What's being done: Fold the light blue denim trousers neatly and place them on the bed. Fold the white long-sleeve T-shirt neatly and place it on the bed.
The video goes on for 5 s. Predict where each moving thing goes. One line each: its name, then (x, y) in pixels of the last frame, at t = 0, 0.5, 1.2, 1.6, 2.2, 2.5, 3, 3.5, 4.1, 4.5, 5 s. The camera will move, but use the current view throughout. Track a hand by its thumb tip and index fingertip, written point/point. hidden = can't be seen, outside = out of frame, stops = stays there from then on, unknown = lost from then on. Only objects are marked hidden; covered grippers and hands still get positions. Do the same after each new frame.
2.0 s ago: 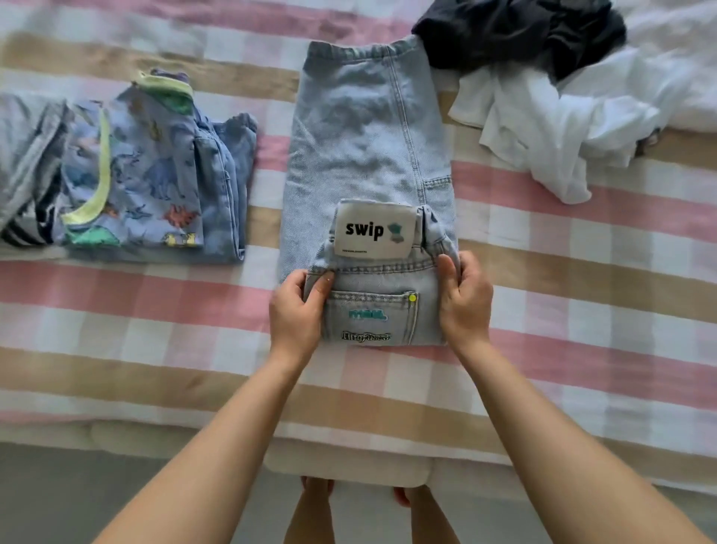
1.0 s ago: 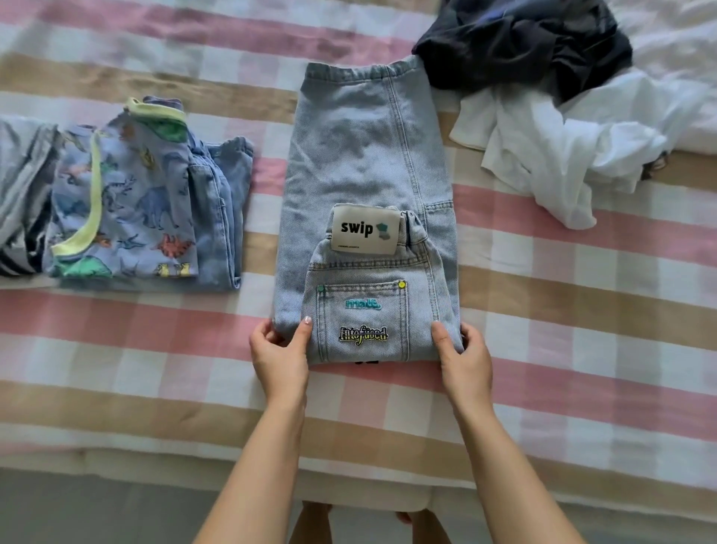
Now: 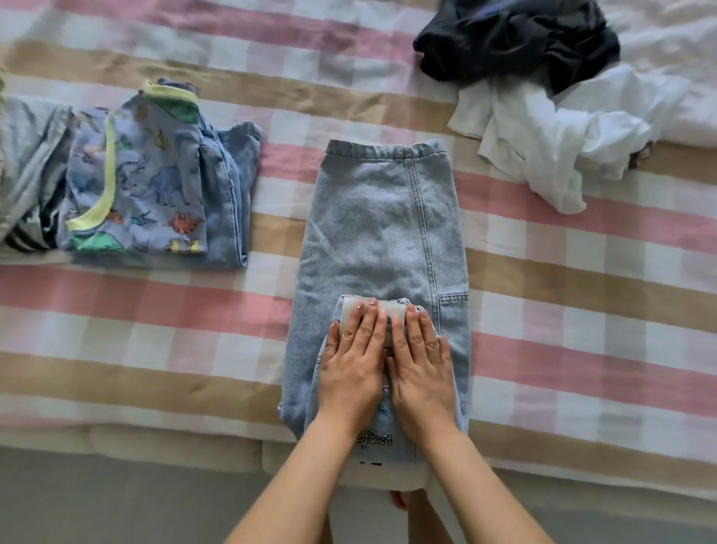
light blue denim trousers: (379, 294) (379, 294) (384, 287) (383, 358) (380, 359) (381, 360) (380, 357) (362, 352) (144, 170) (173, 186) (160, 174)
left hand: (379, 350)/(381, 316) (344, 216)/(343, 192) (322, 189)/(321, 168) (299, 419)/(316, 403) (316, 413)/(315, 396) (303, 401)/(312, 383) (365, 351)/(329, 309) (307, 336)/(293, 317) (36, 140)/outside (69, 160)/(56, 134) (359, 147)/(370, 131)
right hand: (391, 351)/(405, 303) (430, 206)/(441, 185) (455, 190)/(455, 171) (464, 423)/(445, 405) (443, 412)/(441, 397) (447, 410)/(443, 391) (394, 361)/(434, 321) (411, 351)/(422, 339) (195, 166)/(219, 154) (214, 172)/(235, 170) (442, 174)/(443, 155)

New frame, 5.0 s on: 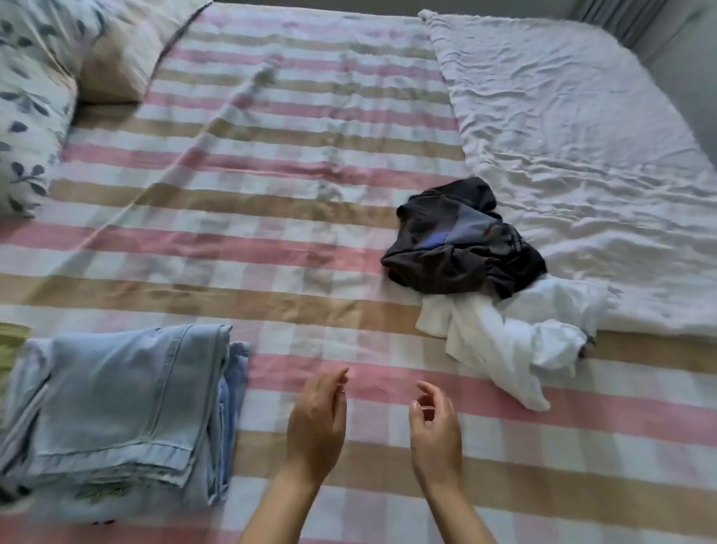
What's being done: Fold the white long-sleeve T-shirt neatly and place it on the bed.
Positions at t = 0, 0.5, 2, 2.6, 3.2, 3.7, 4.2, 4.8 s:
white long-sleeve T-shirt: (515, 331) (493, 325) (477, 470) (473, 461) (481, 466) outside outside hidden
left hand: (337, 390)/(346, 372) (523, 382)/(504, 352) outside outside/(451, 539) outside/(463, 538) outside unknown
right hand: (413, 401)/(413, 381) (526, 399)/(537, 378) outside outside outside outside unknown

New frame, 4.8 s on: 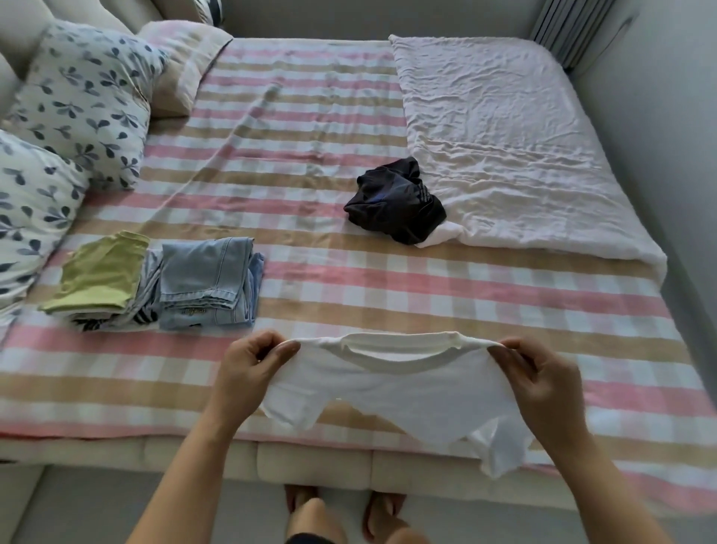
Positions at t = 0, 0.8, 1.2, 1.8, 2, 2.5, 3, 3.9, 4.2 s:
white long-sleeve T-shirt: (403, 387) (352, 340) (357, 322) (359, 312) (358, 313) (363, 305) (372, 315) (358, 322) (358, 322)
left hand: (301, 343)/(289, 362) (307, 279)/(300, 291) (319, 254)/(312, 263) (326, 246)/(317, 251) (327, 247)/(318, 247) (424, 281)/(428, 281) (440, 288)/(439, 284) (394, 268)/(397, 262) (320, 279)/(324, 273)
right hand: (494, 349)/(487, 350) (414, 285)/(418, 287) (400, 253)/(403, 258) (397, 246)/(407, 253) (398, 247)/(407, 252) (466, 317)/(466, 318) (486, 360)/(490, 367) (467, 299)/(465, 294) (398, 287)/(394, 282)

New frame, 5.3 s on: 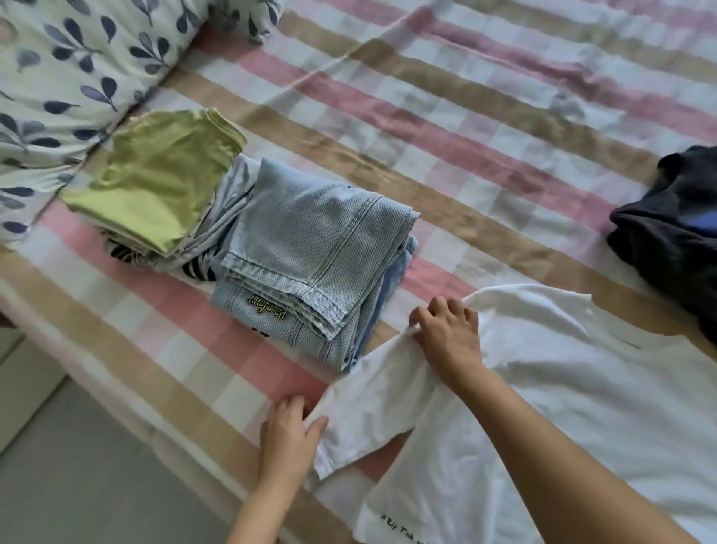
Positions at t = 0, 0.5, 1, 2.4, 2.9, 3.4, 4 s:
white long-sleeve T-shirt: (560, 437) (584, 436) (579, 439) (556, 454) (592, 459) (592, 459) (646, 473)
left hand: (322, 416)/(308, 410) (276, 295)/(258, 273) (336, 276)/(309, 242) (497, 302)/(484, 307) (584, 357)/(586, 348) outside outside
right hand: (413, 323)/(409, 312) (430, 278)/(437, 277) (417, 300)/(418, 283) (672, 427)/(672, 424) outside outside outside

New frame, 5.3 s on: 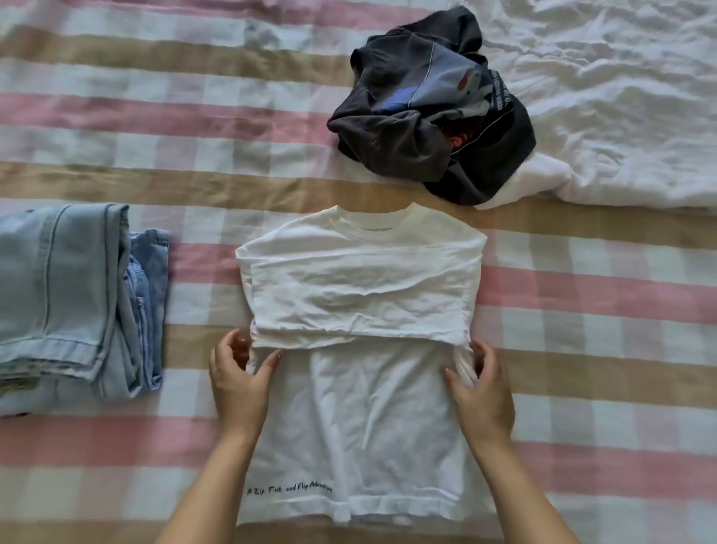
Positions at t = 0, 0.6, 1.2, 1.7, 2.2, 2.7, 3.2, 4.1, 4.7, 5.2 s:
white long-sleeve T-shirt: (361, 359) (369, 353) (370, 363) (370, 346) (368, 293) (366, 297) (370, 295) (363, 302) (363, 304) (365, 292)
left hand: (277, 348)/(244, 330) (220, 482)/(220, 487) (216, 540)/(254, 505) (215, 415)/(218, 414) (221, 242)/(231, 260) (234, 329)/(235, 328) (249, 348)/(246, 350) (389, 309)/(394, 299) (478, 266)/(465, 249) (406, 239)/(405, 236)
right hand: (444, 364)/(470, 341) (527, 502)/(524, 506) (549, 536)/(503, 508) (546, 419)/(540, 413) (499, 216)/(493, 225) (494, 314)/(493, 311) (494, 338)/(485, 340) (496, 362)/(501, 356) (475, 363)/(491, 360) (402, 351)/(405, 349)

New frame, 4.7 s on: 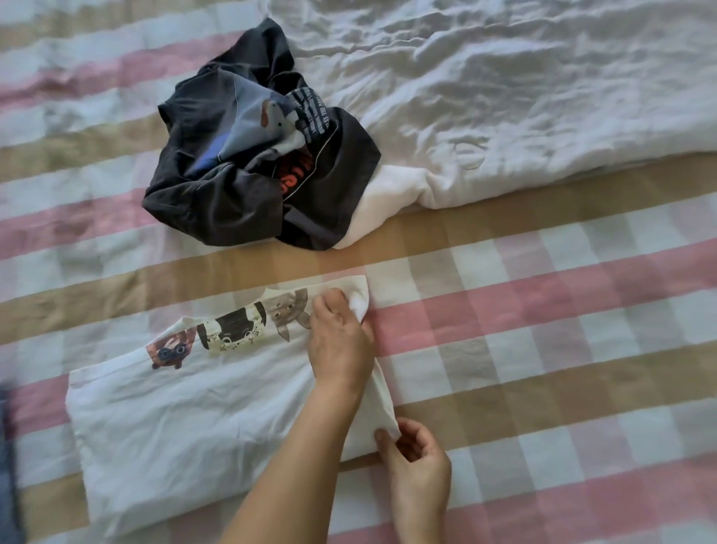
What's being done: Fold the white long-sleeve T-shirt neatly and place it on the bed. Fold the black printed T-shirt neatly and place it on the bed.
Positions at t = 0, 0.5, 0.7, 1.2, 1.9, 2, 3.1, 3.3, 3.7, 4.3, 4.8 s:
white long-sleeve T-shirt: (230, 404) (183, 420) (147, 427) (115, 437) (136, 443) (86, 475) outside stops
black printed T-shirt: (260, 148) (260, 148) (260, 148) (260, 148) (260, 148) (260, 148) (260, 148) (260, 148) (260, 148) (276, 151) (247, 197)
left hand: (356, 314)/(339, 298) (221, 339)/(222, 333) (88, 390)/(96, 372) (57, 423)/(44, 416) (97, 448)/(102, 428) (43, 474)/(39, 449) outside outside outside (209, 229)/(184, 204) (162, 333)/(144, 317)
right hand: (376, 431)/(388, 427) (209, 509)/(208, 509) (90, 542)/outside (95, 494)/(103, 473) (160, 418)/(171, 405) (114, 440)/(123, 424) outside outside outside (253, 237)/(261, 184) (206, 357)/(206, 348)

